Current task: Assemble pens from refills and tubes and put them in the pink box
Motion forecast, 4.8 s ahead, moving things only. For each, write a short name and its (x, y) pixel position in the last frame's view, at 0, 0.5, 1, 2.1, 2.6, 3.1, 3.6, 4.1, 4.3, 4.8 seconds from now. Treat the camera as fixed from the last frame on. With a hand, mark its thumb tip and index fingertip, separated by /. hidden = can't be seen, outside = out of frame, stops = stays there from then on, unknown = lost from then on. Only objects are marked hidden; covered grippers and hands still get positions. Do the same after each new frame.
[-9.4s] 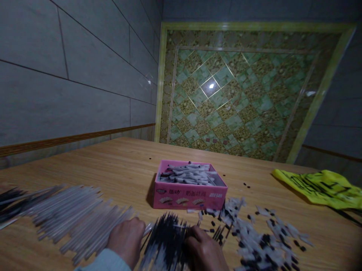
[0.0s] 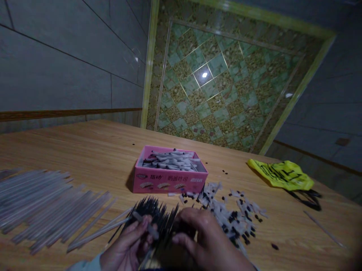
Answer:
right hand: (177, 243)/(175, 239) (198, 217)/(194, 216) (184, 217)/(180, 218) (167, 230)/(168, 230) (166, 229)/(169, 231) (169, 220)/(171, 237) (171, 221)/(173, 236) (168, 225)/(173, 235) (170, 221)/(173, 239) (165, 231)/(170, 234)

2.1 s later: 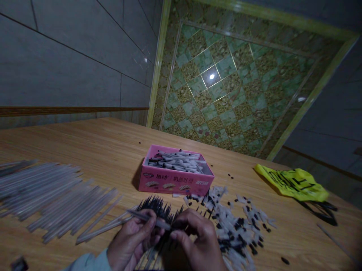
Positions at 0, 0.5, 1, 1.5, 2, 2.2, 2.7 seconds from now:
left hand: (160, 219)/(154, 216) (160, 220)/(154, 217) (162, 225)/(158, 223) (161, 222)/(157, 220) stops
right hand: (173, 232)/(174, 232) (172, 231)/(175, 232) (175, 221)/(177, 239) (177, 223)/(178, 238) (174, 227)/(178, 237) (176, 223)/(178, 241) (171, 233)/(175, 236)

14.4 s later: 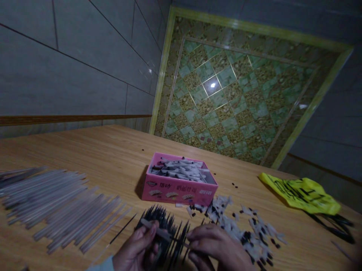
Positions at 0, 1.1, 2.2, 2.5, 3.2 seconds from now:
right hand: (192, 253)/(190, 248) (190, 220)/(182, 217) (200, 224)/(196, 227) (185, 231)/(179, 226) (184, 232)/(180, 222)

